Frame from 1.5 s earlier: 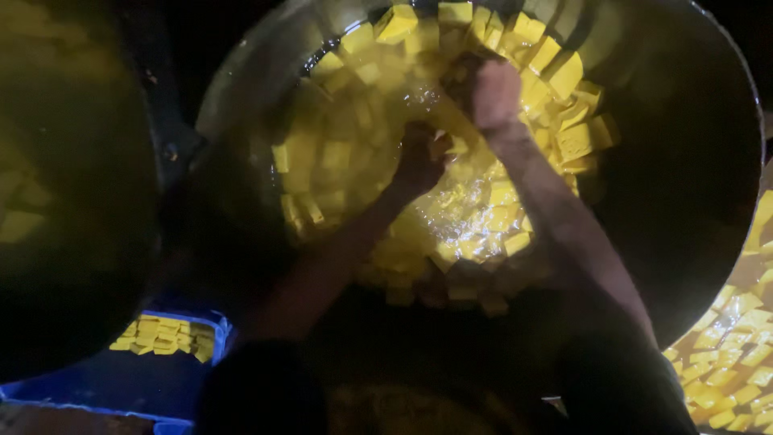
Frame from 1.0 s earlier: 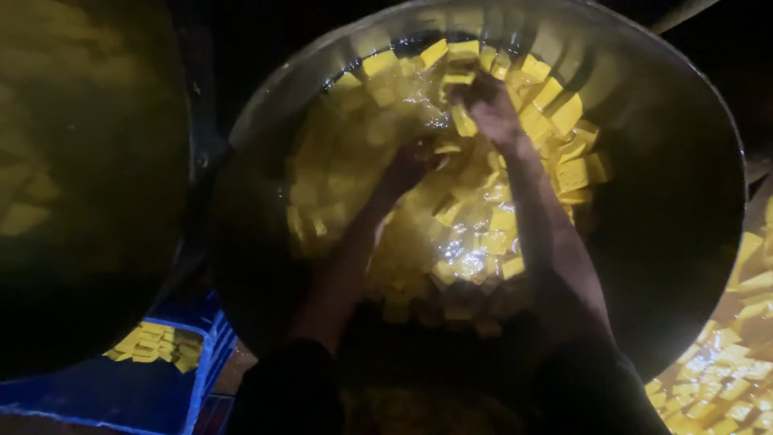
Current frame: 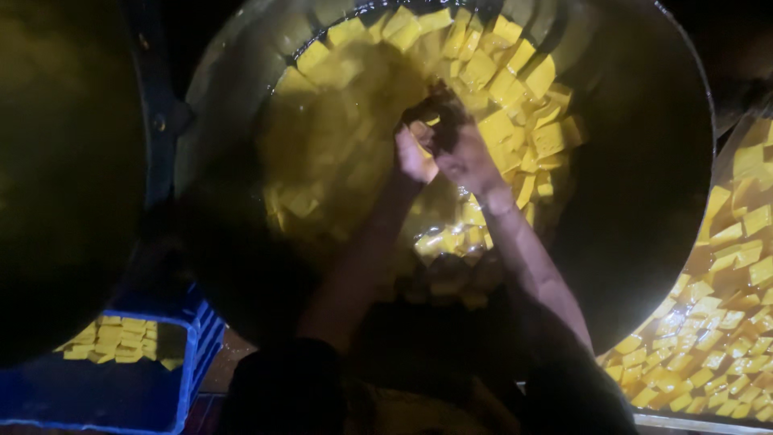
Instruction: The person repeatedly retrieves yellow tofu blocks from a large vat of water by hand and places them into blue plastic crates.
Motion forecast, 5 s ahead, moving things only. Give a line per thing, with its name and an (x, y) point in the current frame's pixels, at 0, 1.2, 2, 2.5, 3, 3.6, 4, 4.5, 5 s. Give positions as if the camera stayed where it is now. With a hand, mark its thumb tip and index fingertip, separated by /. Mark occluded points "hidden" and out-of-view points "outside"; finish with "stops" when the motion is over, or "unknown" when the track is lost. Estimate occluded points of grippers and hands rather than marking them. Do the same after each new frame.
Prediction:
stack of yellow tofu blocks: (429, 130) outside (119, 408) (178, 348) (243, 303) hidden hidden hidden hidden
left hand: (404, 112)/(434, 102) outside (116, 371)/(114, 330) (155, 350)/(177, 317) (244, 291)/(263, 283) (378, 235)/(381, 216) (389, 221)/(388, 216) (413, 189)/(411, 185) (393, 121)/(403, 115)
right hand: (463, 168)/(437, 102) (374, 194)/(372, 183) outside (121, 339)/(146, 353) (211, 352)/(199, 324) (395, 270)/(397, 247) (398, 255)/(394, 240) (438, 125)/(448, 110) (451, 137)/(448, 120)

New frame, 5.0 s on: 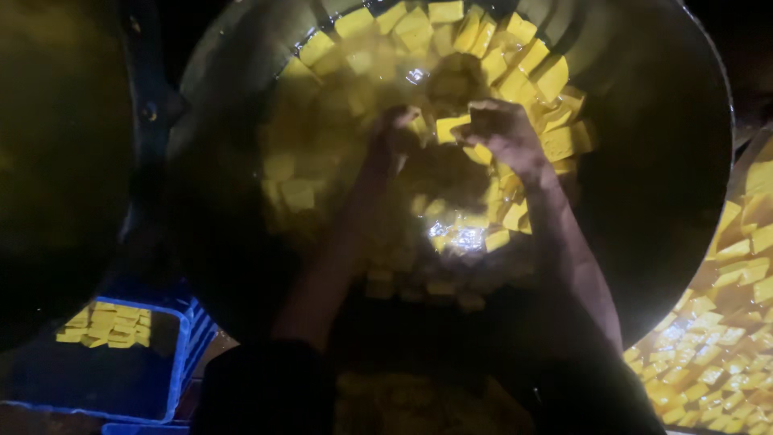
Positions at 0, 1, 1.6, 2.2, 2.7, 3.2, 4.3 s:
stack of yellow tofu blocks: (417, 124) (393, 57) (259, 104) (71, 397) (79, 385) (121, 402) hidden
left hand: (402, 113)/(413, 108) (356, 35)/(387, 21) (158, 95)/(198, 55) (6, 421)/(3, 391) (44, 411)/(36, 362) (110, 361)/(106, 336) (343, 321)/(339, 321)
right hand: (466, 134)/(464, 115) (436, 205)/(437, 204) (367, 185)/(369, 163) (327, 195)/(330, 185) (272, 340)/(242, 312) outside (357, 329)/(359, 306)

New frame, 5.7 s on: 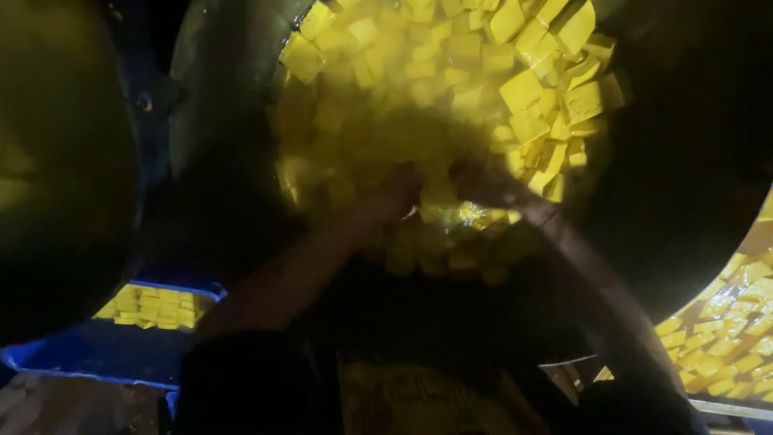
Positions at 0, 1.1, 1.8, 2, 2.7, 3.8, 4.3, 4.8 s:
stack of yellow tofu blocks: hidden (448, 120) (366, 39) (301, 74) outside (157, 382) (222, 258) hidden
left hand: (422, 189)/(421, 180) (430, 91)/(448, 84) (319, 9)/outside (240, 50)/(270, 28) outside (143, 349)/(157, 325) (193, 270)/(220, 258) (233, 249)/(244, 246)
right hand: (453, 180)/(455, 177) (483, 139)/(472, 94) (455, 164)/(450, 152) (461, 142)/(457, 128) (369, 179)/(368, 172) (132, 433)/(75, 388) (214, 252)/(196, 242) (207, 279)/(194, 266)

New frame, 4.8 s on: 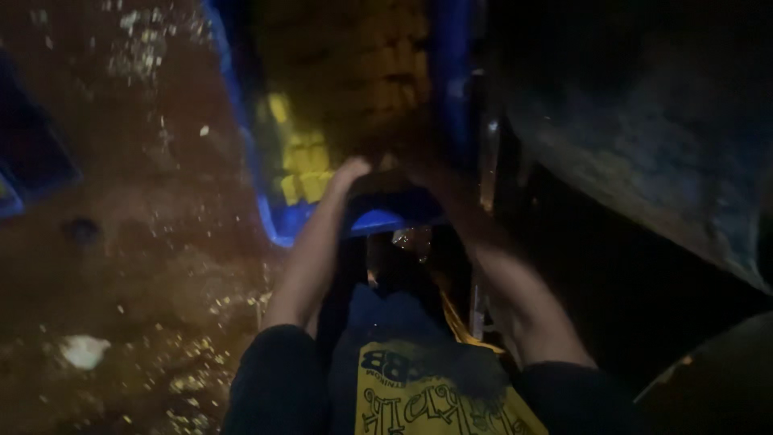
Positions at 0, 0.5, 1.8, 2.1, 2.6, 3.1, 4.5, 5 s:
stack of yellow tofu blocks: hidden hidden hidden (597, 264) (634, 279) (668, 310) (470, 276) (368, 178)
left hand: (381, 137)/(374, 140) (658, 214)/(673, 184) (554, 266)/(557, 254) (603, 275)/(602, 251) (648, 266)/(652, 269) (648, 276)/(656, 285) (458, 238)/(470, 197) (360, 183)/(374, 187)
right hand: (405, 154)/(408, 131) (641, 407)/(655, 378) (658, 292)/(657, 289) (634, 263)/(638, 262) (721, 362)/(726, 345) (708, 334)/(724, 320) (463, 319)/(484, 230) (369, 190)/(363, 163)

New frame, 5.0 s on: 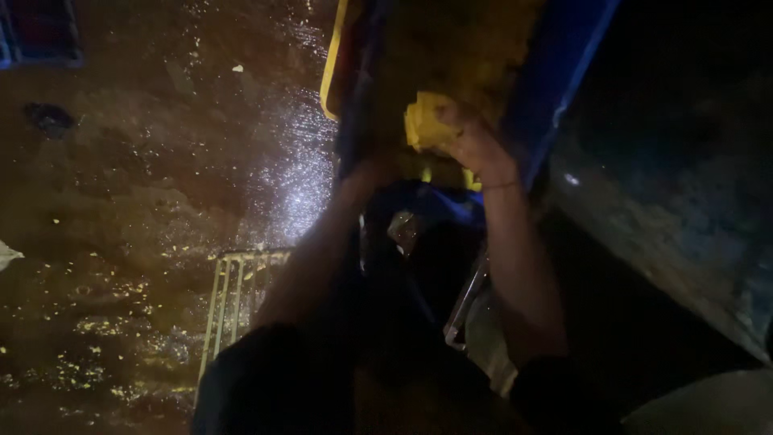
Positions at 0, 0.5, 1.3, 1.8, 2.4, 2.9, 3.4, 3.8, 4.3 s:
stack of yellow tofu blocks: hidden hidden hidden hidden hidden (515, 259) (558, 287) (570, 282) (656, 267)
left hand: (407, 133)/(408, 148) (471, 207)/(459, 196) (638, 280)/(667, 276) (462, 259)/(466, 264) (502, 258)/(503, 257) (530, 262)/(531, 260) (546, 265)/(550, 274) (591, 270)/(593, 282) (687, 247)/(689, 266)
right hand: (432, 132)/(428, 108) (417, 184)/(411, 172) (612, 379)/(621, 362) (476, 270)/(481, 268) (542, 280)/(541, 280) (587, 298)/(579, 284) (609, 334)/(612, 319) (555, 304)/(553, 300) (500, 278)/(504, 274)

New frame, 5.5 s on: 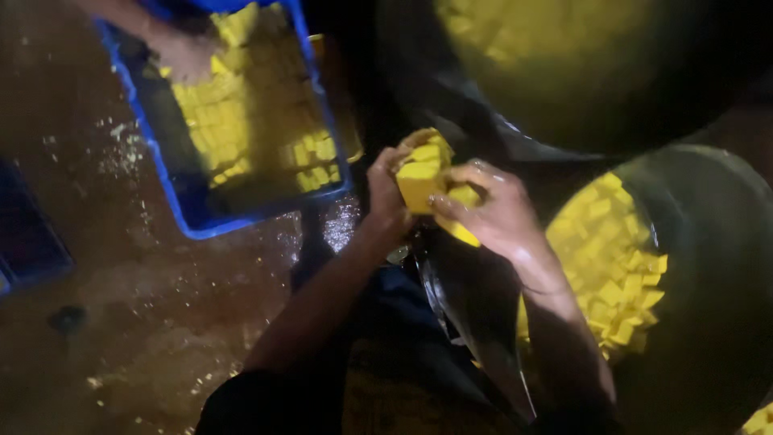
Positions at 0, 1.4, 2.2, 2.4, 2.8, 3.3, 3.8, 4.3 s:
stack of yellow tofu blocks: (425, 174) (298, 134) hidden hidden hidden hidden hidden hidden
stack of yellow tofu blocks: hidden hidden hidden hidden hidden hidden (556, 231) (603, 261)
left hand: (405, 152)/(430, 133) (306, 173)/(299, 146) (506, 263)/(524, 262) (463, 255)/(476, 253) (516, 251)/(523, 243) (576, 218)/(592, 205) (562, 218)/(568, 226) (596, 248)/(609, 246)
right hand: (435, 204)/(440, 177) (316, 145)/(317, 137) (509, 296)/(522, 286) (490, 274)/(501, 272) (533, 282)/(529, 272) (583, 220)/(594, 221) (671, 283)/(659, 258) (605, 264)/(607, 259)

